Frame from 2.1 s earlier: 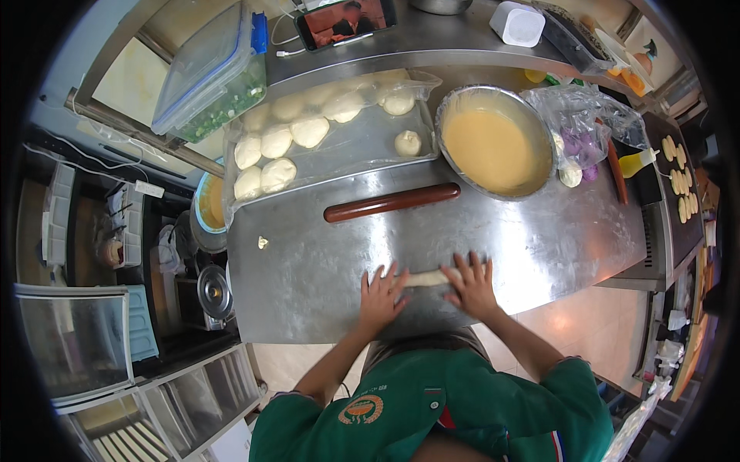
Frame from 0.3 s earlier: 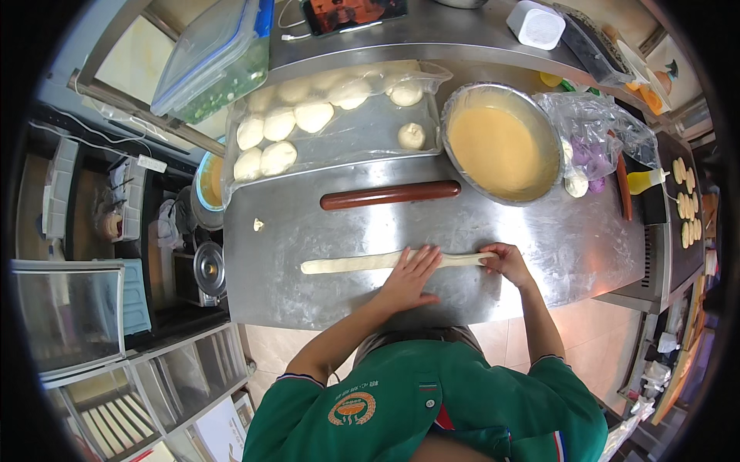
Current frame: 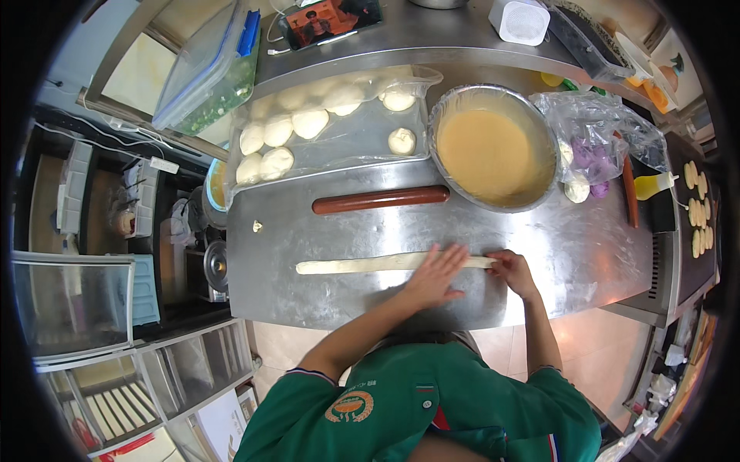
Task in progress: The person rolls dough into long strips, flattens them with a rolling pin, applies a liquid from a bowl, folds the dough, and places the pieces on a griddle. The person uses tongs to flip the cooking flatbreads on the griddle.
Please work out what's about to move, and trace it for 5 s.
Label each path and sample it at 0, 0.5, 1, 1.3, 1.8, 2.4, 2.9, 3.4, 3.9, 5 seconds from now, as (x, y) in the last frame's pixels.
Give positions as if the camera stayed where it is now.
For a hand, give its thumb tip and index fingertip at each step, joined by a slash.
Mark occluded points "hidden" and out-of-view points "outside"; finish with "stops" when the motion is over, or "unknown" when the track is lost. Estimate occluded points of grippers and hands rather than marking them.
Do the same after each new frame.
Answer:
white dough piece: (397, 262) (404, 260) (409, 260) (418, 261) (430, 261) (417, 258) (414, 266) stops
dark brown wooden rolling pin: (382, 199) (382, 199) (382, 199) (382, 199) (382, 199) (366, 294) (340, 268) (342, 264) (337, 237) (336, 303)
right hand: (491, 266)/(487, 257) (518, 258)/(519, 251) (500, 241)/(480, 240) (451, 243)/(438, 242) (365, 251)/(360, 237) (389, 304)/(381, 283) (371, 275)/(375, 247) (364, 257)/(382, 225) (365, 212)/(376, 183) (368, 312)/(367, 280)

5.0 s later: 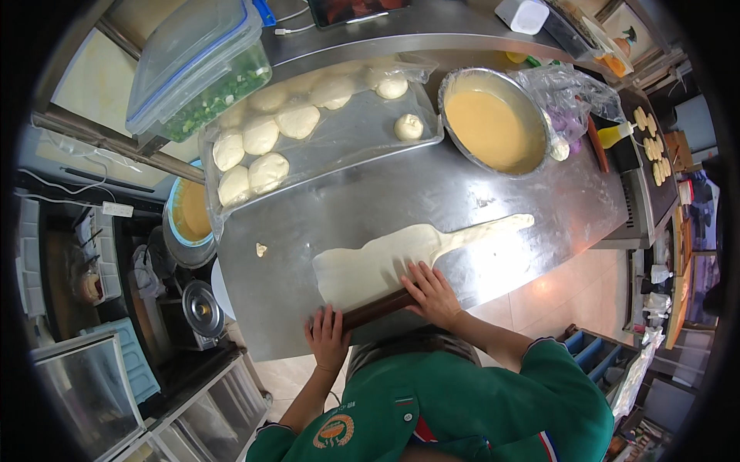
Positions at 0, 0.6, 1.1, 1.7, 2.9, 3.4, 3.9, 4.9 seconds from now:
dark brown wooden rolling pin: (377, 308) (476, 235) (469, 217) (492, 216) (494, 251) (460, 226) (438, 254) (381, 310)
left hand: (347, 328)/(338, 308) (436, 254)/(437, 229) (431, 201)/(418, 180) (461, 233)/(460, 206) (463, 265)/(466, 243) (427, 224)/(405, 197) (409, 264)/(389, 235) (348, 325)/(327, 302)
right hand: (409, 307)/(402, 275) (506, 234)/(505, 211) (487, 206)/(491, 189) (508, 222)/(510, 196) (514, 255)/(519, 227) (471, 238)/(466, 213) (444, 269)/(436, 247) (374, 321)/(359, 305)

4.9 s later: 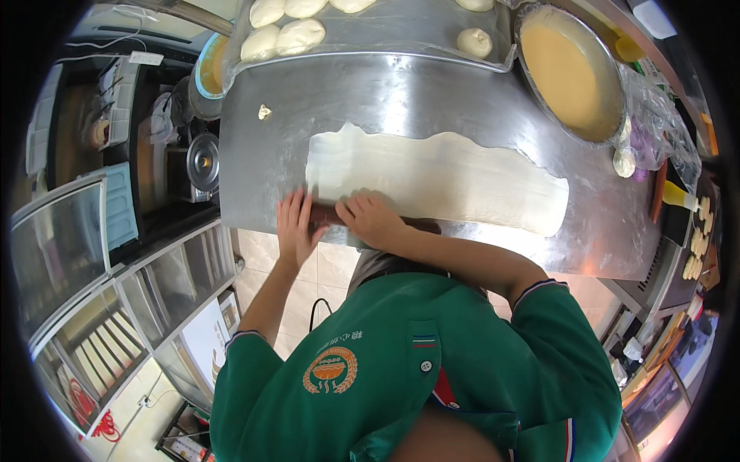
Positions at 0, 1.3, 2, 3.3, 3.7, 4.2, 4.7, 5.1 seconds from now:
white dough piece: (437, 179) (437, 179) (437, 179) (437, 179) (439, 182) (434, 176) (558, 191) (495, 174)
dark brown wooden rolling pin: (363, 217) (519, 227) (475, 238) (420, 207) (471, 123) (483, 100) stops
left hand: (324, 218)/(311, 187) (477, 227)/(490, 196) (421, 238)/(430, 211) (369, 218)/(376, 196) (465, 140)/(476, 113) (496, 229)/(501, 177) (559, 216)/(569, 186) (592, 239)/(607, 212)
right hand: (352, 226)/(344, 202) (519, 224)/(551, 194) (470, 240)/(468, 217) (422, 215)/(413, 194) (557, 205)/(577, 195) (558, 203)/(552, 201) (698, 258)/(688, 234) (638, 244)/(638, 246)

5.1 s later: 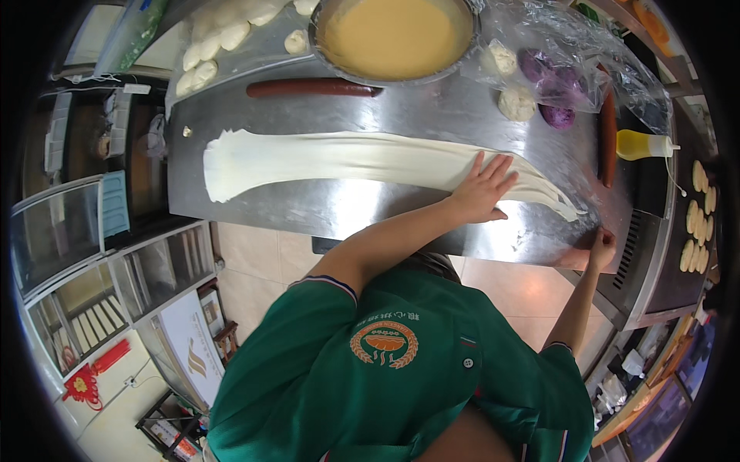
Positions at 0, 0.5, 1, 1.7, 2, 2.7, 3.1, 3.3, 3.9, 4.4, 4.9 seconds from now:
white dough piece: (387, 158) (382, 163) (352, 164) stops
left hand: (501, 214)/(515, 175) (255, 35)/(236, 17) outside outside outside outside (252, 3)/outside (246, 6)/outside outside (264, 111)/(254, 72) (245, 38)/(223, 11)
right hand: (602, 226)/(604, 230) (575, 202)/(588, 197) (436, 158)/(434, 142) (391, 133)/(389, 113) (392, 131)/(389, 110) (394, 132)/(392, 110) (380, 61)/(384, 43) (431, 42)/(442, 46) (412, 44)/(417, 53) (430, 32)/(429, 36) (425, 36)/(430, 46)

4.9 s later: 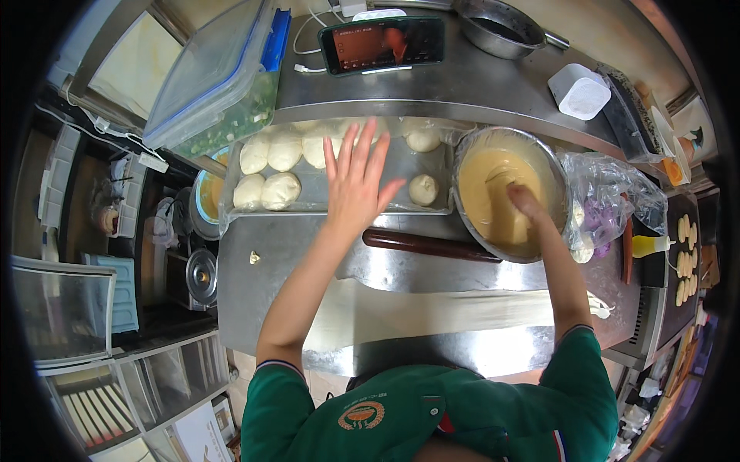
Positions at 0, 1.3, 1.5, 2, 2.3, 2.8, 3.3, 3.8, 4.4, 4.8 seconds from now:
left hand: (400, 184)/(385, 138) (412, 114)/(394, 73) (411, 114)/(393, 74) (372, 238)/(358, 203) (337, 306)/(321, 275) (301, 318)/(278, 298) (283, 318)/(269, 298) (416, 349)/(411, 314) (425, 340)/(425, 306) (408, 328)/(406, 295)
right hand: (510, 185)/(509, 192) (513, 206)/(513, 211) (516, 204)/(515, 209) (498, 197)/(493, 203) (493, 209)/(495, 214) (366, 302)/(361, 282) (311, 336)/(300, 309) (440, 335)/(443, 303) (497, 253)/(498, 244) (498, 333)/(515, 300)

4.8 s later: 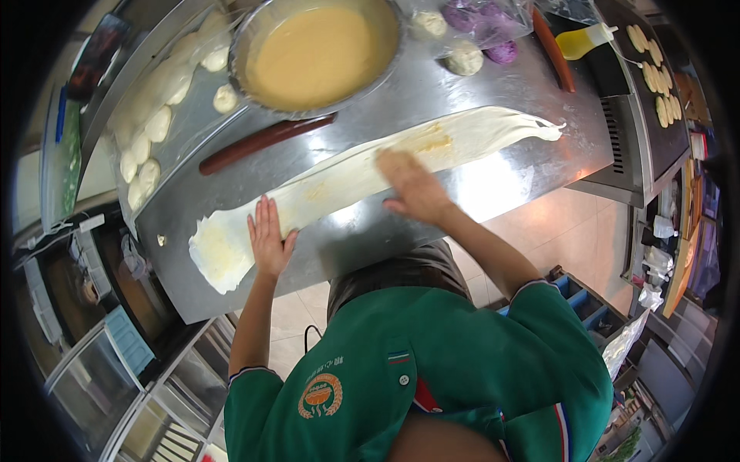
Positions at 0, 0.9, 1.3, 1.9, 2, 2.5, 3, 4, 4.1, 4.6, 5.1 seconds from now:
left hand: (296, 230)/(271, 200) (302, 231)/(277, 199) (299, 236)/(277, 205) (347, 231)/(322, 192) (354, 226)/(332, 185) (260, 245)/(234, 219) (253, 290)/(222, 279) (251, 242)/(221, 225) stops
right hand: (394, 197)/(394, 151) (393, 161)/(417, 132) (397, 180)/(406, 134) (495, 121)/(521, 105) (467, 132)/(496, 110) (288, 213)/(284, 184) (254, 230)/(239, 195) (262, 181)/(261, 150) (279, 111)/(288, 78) (414, 132)/(418, 94) (467, 152)/(487, 119)

